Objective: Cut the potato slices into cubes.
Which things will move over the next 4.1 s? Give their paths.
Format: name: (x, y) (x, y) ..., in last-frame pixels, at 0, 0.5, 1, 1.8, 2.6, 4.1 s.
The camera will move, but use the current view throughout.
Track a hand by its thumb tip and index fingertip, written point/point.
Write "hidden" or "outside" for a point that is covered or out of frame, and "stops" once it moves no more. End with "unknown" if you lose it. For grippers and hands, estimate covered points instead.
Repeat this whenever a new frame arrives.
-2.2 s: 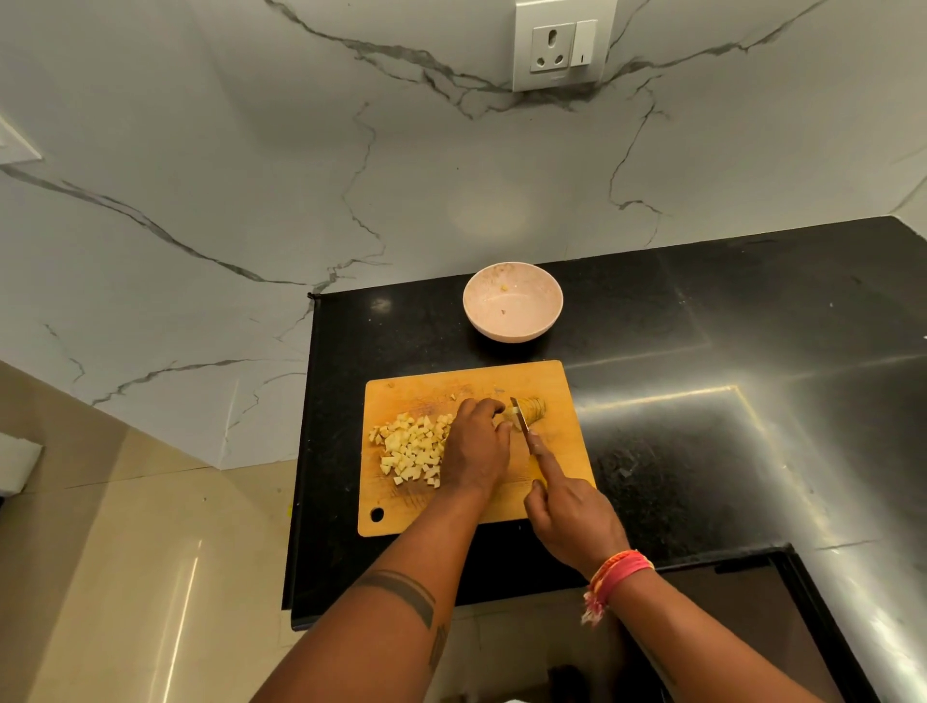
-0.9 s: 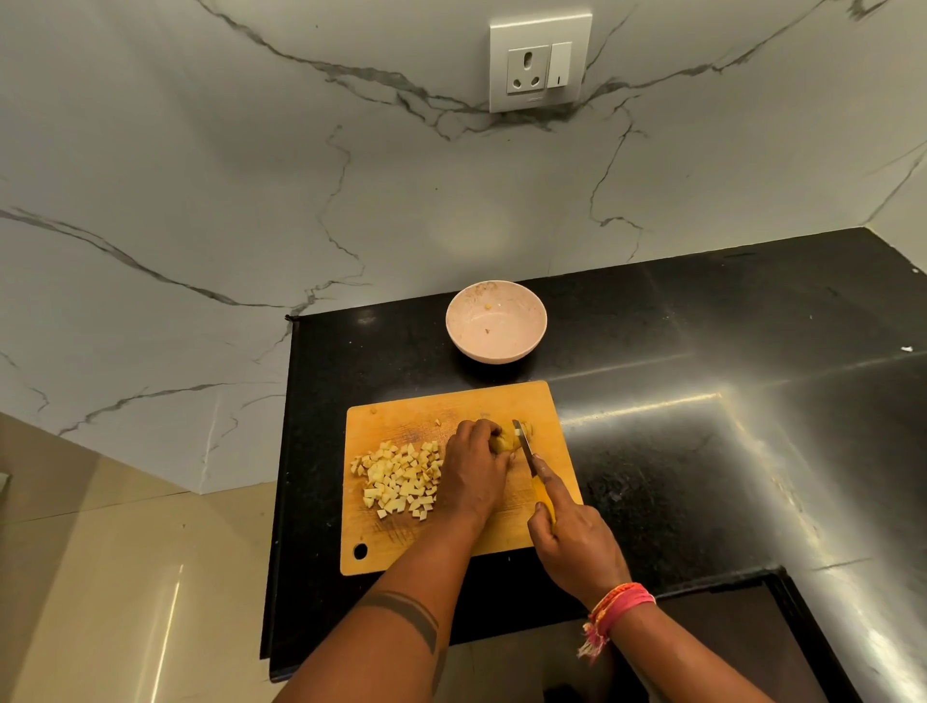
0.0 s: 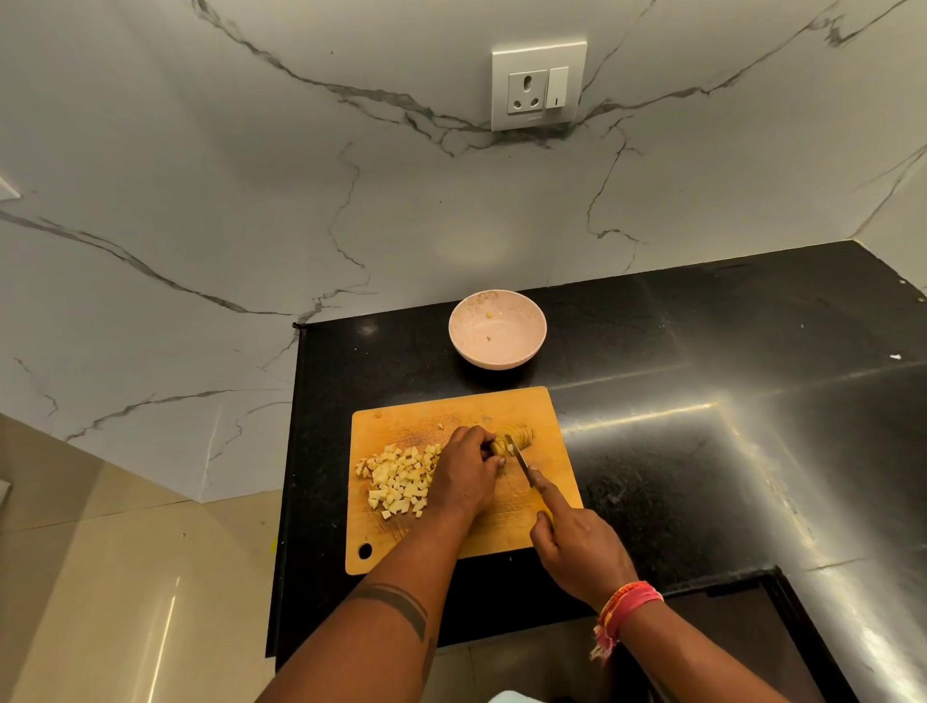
yellow-handled knife: (532, 480) (531, 477) (516, 484) (505, 473) (494, 461) (503, 489)
left hand: (501, 456)/(496, 437) (491, 452)/(490, 427) (473, 456)/(471, 431) (483, 455)/(477, 432) stops
right hand: (539, 515)/(536, 457) (541, 515)/(537, 457) (527, 516)/(520, 464) (508, 515)/(505, 458) (494, 504)/(497, 445) (516, 552)/(512, 487)

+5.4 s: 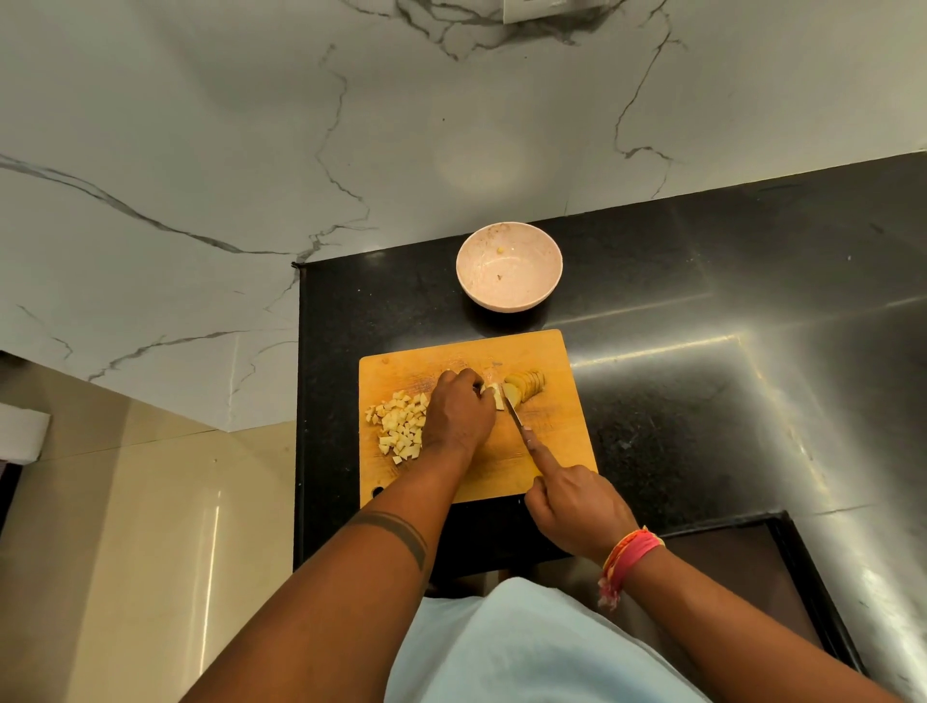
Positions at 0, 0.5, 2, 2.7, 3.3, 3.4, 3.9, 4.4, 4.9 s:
yellow-handled knife: (523, 432) (516, 425) (525, 423) (507, 418) (501, 418) (496, 411) (508, 435) (488, 409) (499, 425)
left hand: (484, 385)/(479, 377) (486, 382)/(474, 373) (493, 397)/(491, 374) (481, 392)/(479, 375) (478, 392)/(476, 378) (476, 391)/(476, 379) (474, 393)/(476, 382) (469, 391)/(469, 385) (464, 395)/(464, 384)
right hand: (533, 479)/(529, 421) (518, 469)/(520, 413) (531, 457)/(528, 406) (510, 460)/(510, 404) (502, 458)/(502, 402) (500, 452)/(499, 396) (520, 490)/(517, 428) (495, 458)/(492, 401) (509, 479)/(504, 418)

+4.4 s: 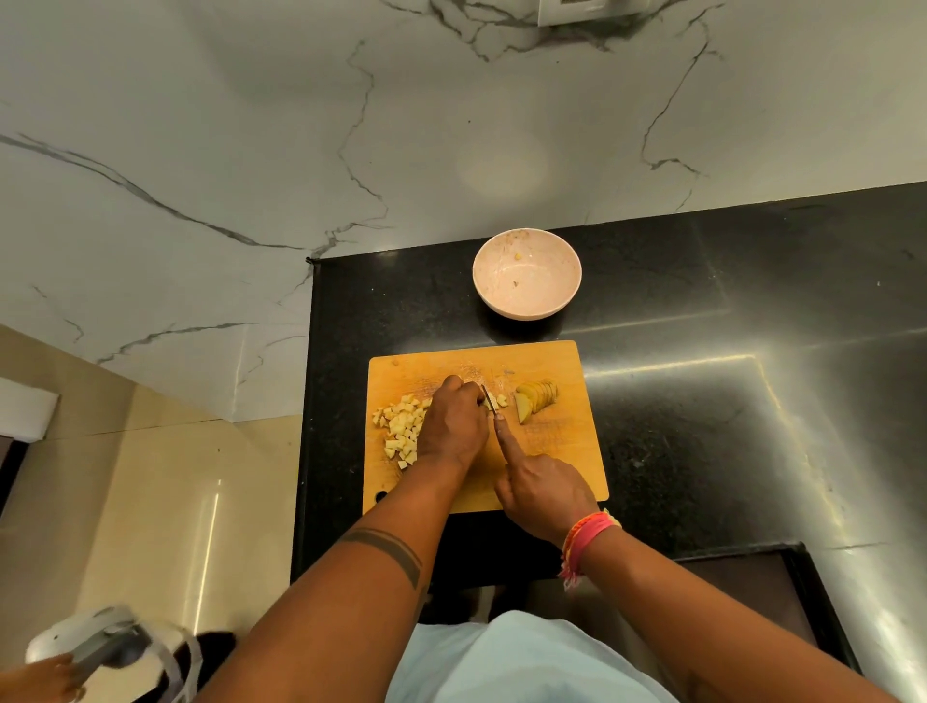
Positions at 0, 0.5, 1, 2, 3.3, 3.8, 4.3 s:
yellow-handled knife: (498, 419) (509, 437) (499, 430) (549, 415) (531, 440) (535, 458) (534, 458)
small stack of potato slices: hidden hidden hidden (524, 396) (515, 422) stops
left hand: (479, 399)/(479, 393) (474, 403)/(474, 392) (476, 398)/(475, 393) (528, 405)/(524, 382) (515, 430)/(510, 402) stops
right hand: (503, 470)/(503, 410) (516, 492)/(515, 429) (508, 486)/(506, 424) (554, 459)/(556, 401) (533, 490)/(538, 431) (539, 522)/(546, 455) (539, 524)/(546, 456)

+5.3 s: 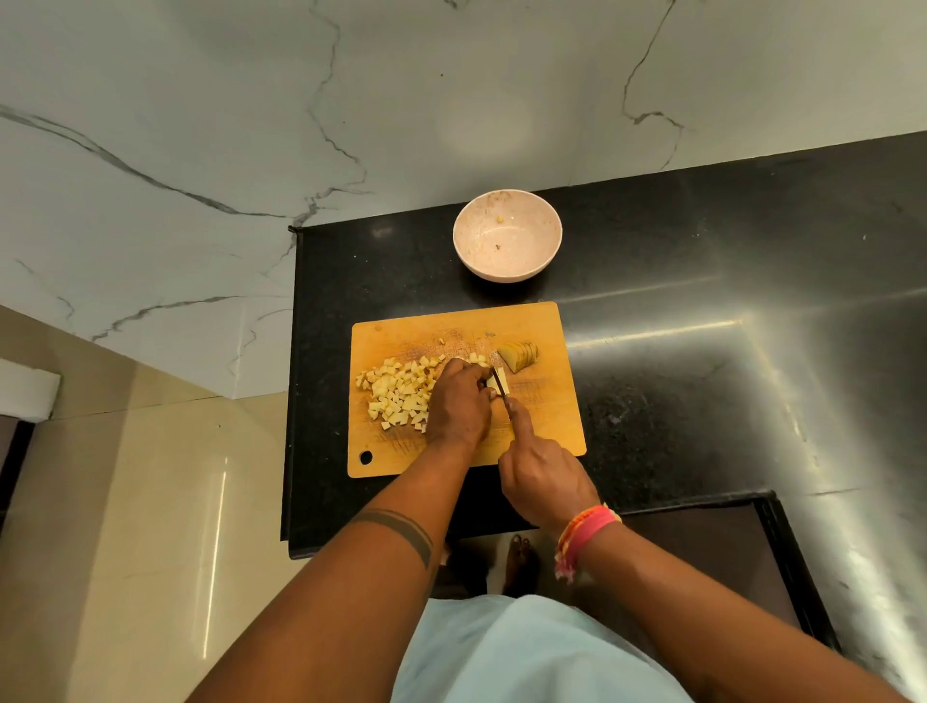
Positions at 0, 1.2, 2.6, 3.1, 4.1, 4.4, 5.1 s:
yellow-handled knife: (507, 401) (527, 431) (508, 404) (507, 408) (506, 421) (507, 422) (527, 418)
left hand: (488, 387)/(484, 370) (497, 381)/(484, 370) (490, 391)/(489, 371) (487, 393)/(482, 371) (482, 393)/(479, 381) (477, 397)/(475, 386) (471, 390)/(470, 381)
right hand: (513, 447)/(520, 392) (538, 474)/(537, 420) (516, 452)/(517, 397) (515, 454)/(516, 400) (516, 472)/(515, 415) (515, 468)/(513, 412) (535, 469)/(539, 412)

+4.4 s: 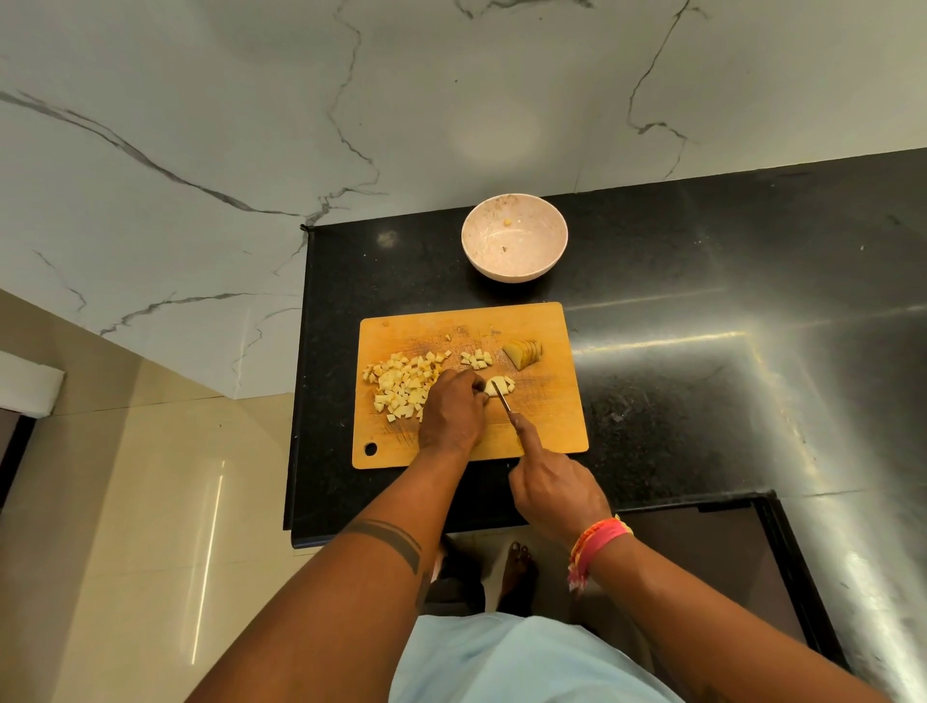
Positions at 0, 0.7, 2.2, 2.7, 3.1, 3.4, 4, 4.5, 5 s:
yellow-handled knife: (511, 416) (532, 412) (552, 389) (538, 413) (523, 399) (521, 401) (521, 404) (528, 435) (510, 400)
small stack of potato slices: hidden hidden (514, 356) (513, 376) (509, 391) stops
left hand: (481, 392)/(480, 382) (477, 385)/(476, 377) (510, 362)/(515, 349) (519, 382)/(508, 352) (507, 397)/(503, 372) (505, 394)/(502, 371) (498, 396)/(499, 377) (499, 395)/(498, 377) (494, 394)/(497, 385)
right hand: (518, 461)/(517, 406) (538, 462)/(543, 406) (551, 428)/(557, 377) (543, 451)/(543, 402) (528, 447)/(533, 389) (526, 456)/(532, 398) (524, 452)/(528, 394) (536, 498)/(542, 432) (515, 450)/(518, 395)

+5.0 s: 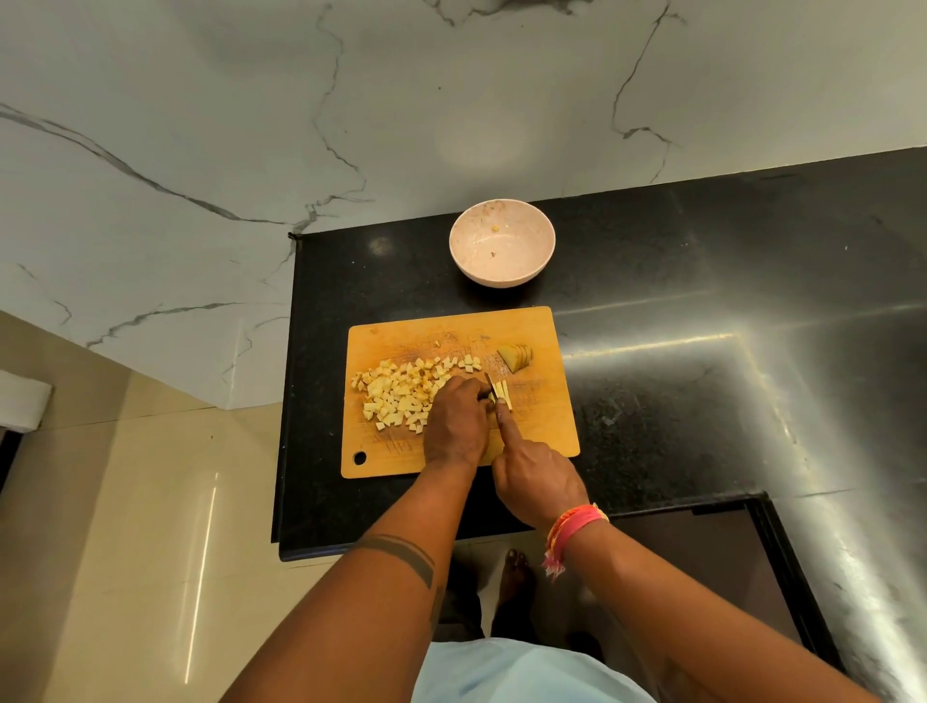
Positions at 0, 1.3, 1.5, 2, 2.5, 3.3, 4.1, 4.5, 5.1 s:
yellow-handled knife: (500, 406) (522, 411) (511, 405) (521, 433) (509, 423) (505, 423) (490, 407) (515, 425) (484, 394)
small stack of potato slices: (500, 394) (499, 395) (500, 394) (499, 394) (501, 396) (498, 396) (498, 395) (497, 395) (467, 368)
left hand: (483, 399)/(487, 391) (495, 399)/(491, 375) (494, 395)/(491, 377) (496, 398)/(490, 375) (492, 396)/(489, 379) (486, 395)/(484, 382) (475, 396)/(478, 388) (476, 392)/(475, 380) (461, 374)/(458, 361)
right hand: (505, 457)/(507, 400) (527, 462)/(533, 402) (516, 455)/(518, 397) (527, 492)/(534, 426) (515, 482)/(518, 417) (513, 483)/(515, 418) (497, 460)/(497, 401) (524, 489)/(529, 423) (485, 445)/(493, 389)

